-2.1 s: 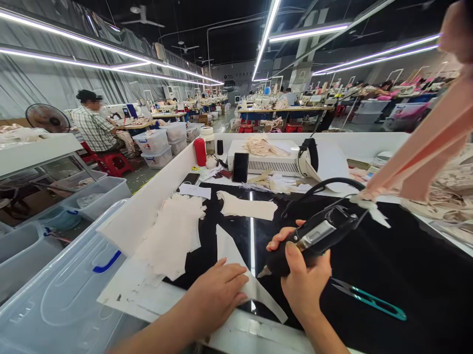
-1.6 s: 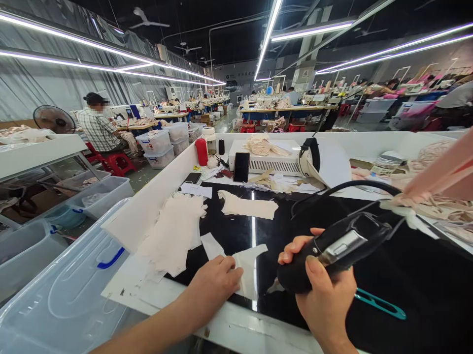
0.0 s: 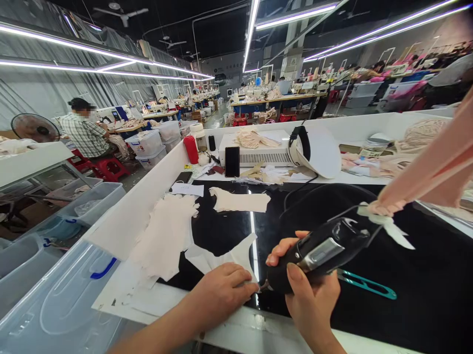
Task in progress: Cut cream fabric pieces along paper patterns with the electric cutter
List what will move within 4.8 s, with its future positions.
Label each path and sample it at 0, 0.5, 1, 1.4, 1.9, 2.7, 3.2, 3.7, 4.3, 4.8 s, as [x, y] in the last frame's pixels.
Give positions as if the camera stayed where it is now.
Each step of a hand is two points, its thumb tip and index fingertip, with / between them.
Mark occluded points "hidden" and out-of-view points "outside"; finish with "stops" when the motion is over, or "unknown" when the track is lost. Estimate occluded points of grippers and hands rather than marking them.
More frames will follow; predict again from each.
black electric cutter: [319, 255] [323, 255] [323, 254] [311, 239] [305, 237] [301, 239] [300, 242] [300, 245] [307, 248] [304, 239]
cream fabric piece: [228, 261] [228, 260] [228, 261] [228, 259] [228, 259] [227, 271] [226, 270] [233, 265] [236, 272] [237, 273]
left hand: [253, 292]/[260, 288] [249, 292]/[257, 289] [248, 292]/[258, 288] [246, 290]/[258, 289] [244, 291]/[256, 287] [251, 320]/[258, 296] [249, 320]/[259, 296] [251, 303]/[251, 291] [244, 293]/[250, 284] [246, 294]/[252, 285]
right hand: [286, 257]/[296, 239] [286, 257]/[298, 238] [286, 257]/[297, 238] [281, 240]/[293, 226] [277, 236]/[287, 226] [275, 242]/[285, 228] [273, 244]/[283, 229] [273, 246]/[283, 233] [275, 250]/[287, 233] [274, 240]/[287, 226]

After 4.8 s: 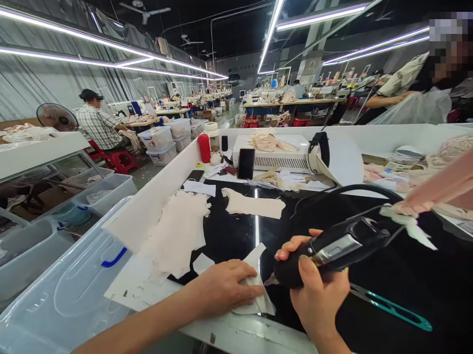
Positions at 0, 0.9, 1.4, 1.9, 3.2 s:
black electric cutter: [333, 252] [324, 256] [321, 257] [325, 257] [309, 234]
cream fabric piece: [248, 277] [253, 297] [247, 307] stops
left hand: [256, 301]/[262, 292] [261, 335]/[266, 302] [253, 285]/[257, 282] [248, 295]/[255, 288] [250, 298]/[258, 288]
right hand: [298, 250]/[311, 236] [290, 252]/[303, 239] [290, 255]/[302, 240] [292, 255]/[304, 240] [282, 235]/[293, 224]

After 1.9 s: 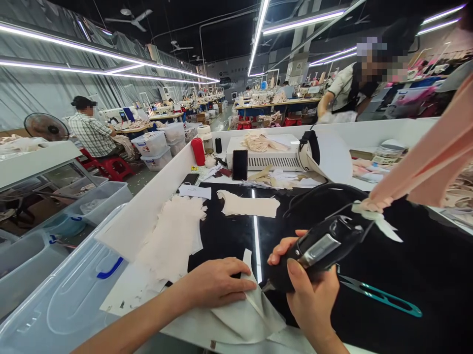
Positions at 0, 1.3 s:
black electric cutter: [317, 253] [301, 231]
right hand: [286, 253]/[297, 238] [276, 235]/[286, 223]

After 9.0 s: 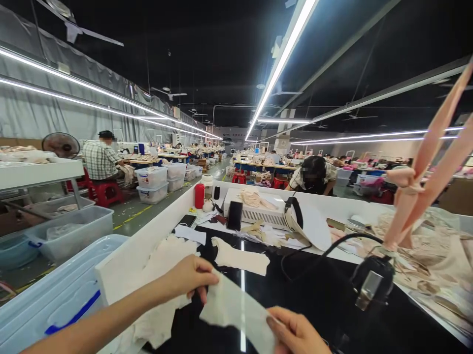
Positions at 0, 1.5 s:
cream fabric piece: [238, 311] [243, 260]
left hand: [221, 280]/[217, 287] [229, 261]/[235, 253]
right hand: [264, 308]/[262, 324] [262, 279]/[246, 268]

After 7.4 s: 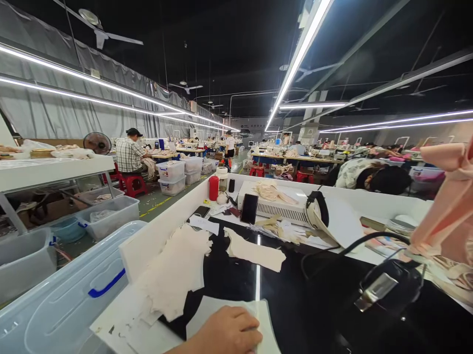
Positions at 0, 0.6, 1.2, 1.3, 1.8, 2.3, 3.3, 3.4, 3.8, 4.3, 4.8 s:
black electric cutter: [384, 290] [386, 286] [340, 289] [339, 283] [337, 278] [330, 280] [324, 278] [324, 279] [322, 278] [325, 277] [327, 280]
cream fabric piece: [233, 323] [235, 320] [245, 347] [245, 344] [246, 350] [244, 352] [242, 350] stops
left hand: outside/[258, 340] outside/[262, 342] outside outside [273, 329]/[273, 327] [268, 328]/[271, 322] [266, 330]/[272, 321] [271, 339]/[277, 337] [274, 346]/[276, 352] [278, 346]/[283, 342] [281, 348]/[282, 341]

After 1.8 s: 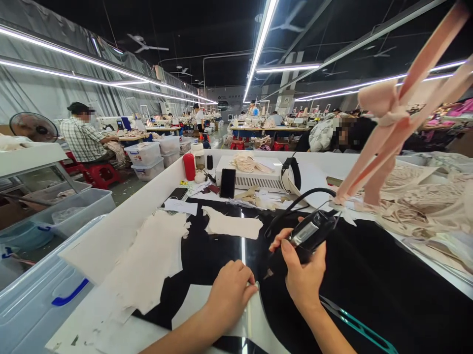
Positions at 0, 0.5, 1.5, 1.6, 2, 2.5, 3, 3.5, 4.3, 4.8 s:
black electric cutter: [306, 237] [300, 240] [295, 239] [295, 240] [293, 240] [295, 239] [297, 240] [303, 239] [300, 238] [297, 240]
left hand: [252, 289]/[252, 287] [248, 289]/[251, 284] [246, 291]/[251, 283] [251, 298]/[255, 296] [253, 304]/[255, 308] [256, 305]/[260, 299] [259, 305]/[260, 298] [258, 308]/[258, 310] [257, 304]/[261, 299] [255, 304]/[259, 299]
right hand: [280, 237]/[294, 236] [279, 238]/[291, 231] [272, 241]/[280, 238] [271, 241]/[281, 237] [271, 241]/[281, 237] [271, 240]/[282, 236] [272, 240]/[287, 228] [276, 236]/[292, 223] [274, 237]/[290, 222] [269, 237]/[285, 224]

